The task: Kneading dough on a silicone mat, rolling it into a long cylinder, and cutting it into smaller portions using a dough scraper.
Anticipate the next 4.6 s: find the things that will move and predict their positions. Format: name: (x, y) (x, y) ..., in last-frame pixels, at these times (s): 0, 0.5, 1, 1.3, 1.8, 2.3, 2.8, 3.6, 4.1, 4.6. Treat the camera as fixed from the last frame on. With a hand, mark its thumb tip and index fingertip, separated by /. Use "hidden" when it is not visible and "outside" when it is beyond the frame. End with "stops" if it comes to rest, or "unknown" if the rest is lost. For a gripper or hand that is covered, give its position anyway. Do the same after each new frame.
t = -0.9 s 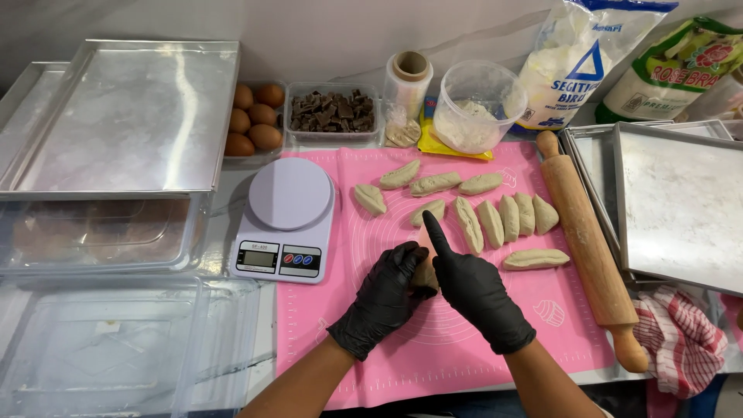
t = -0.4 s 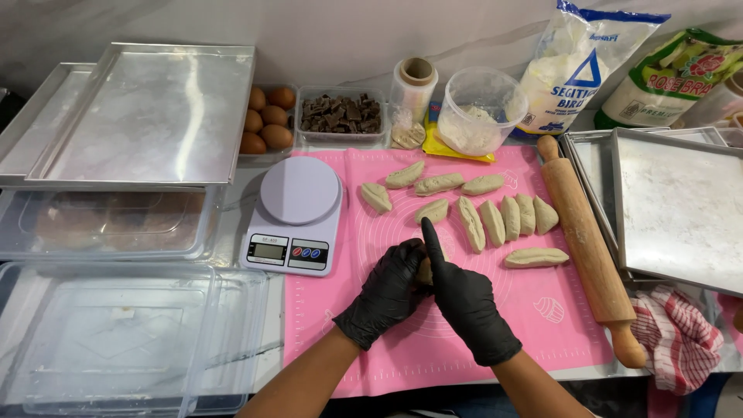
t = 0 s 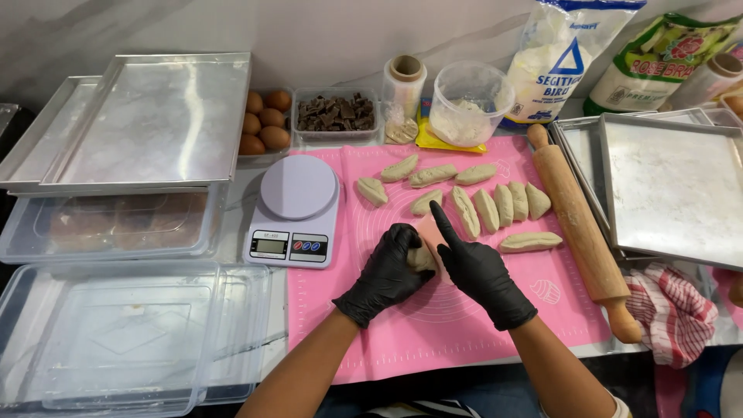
pink dough scraper: (431, 235) (511, 237) (441, 231) (424, 231) (413, 232) (412, 241) (475, 222) (400, 225) (397, 223) (431, 236)
lump of dough: (420, 258) (421, 251) (415, 246) (410, 243) (407, 249) (403, 249) (403, 250) (394, 241) (393, 241) (376, 220)
left hand: (432, 271)/(419, 242) (431, 268)/(421, 226) (424, 258)/(418, 228) (423, 257)/(412, 223) (423, 268)/(411, 227) (420, 270)/(409, 232) (412, 270)/(403, 226) (402, 260)/(390, 228) (402, 259)/(393, 229) (383, 231)/(370, 203)
right hand: (439, 257)/(440, 215) (512, 243)/(537, 195) (437, 245)/(454, 211) (433, 252)/(422, 211) (422, 248)/(410, 207) (424, 261)/(408, 216) (477, 224)/(506, 185) (412, 242)/(402, 208) (398, 241)/(397, 203) (440, 238)/(449, 199)

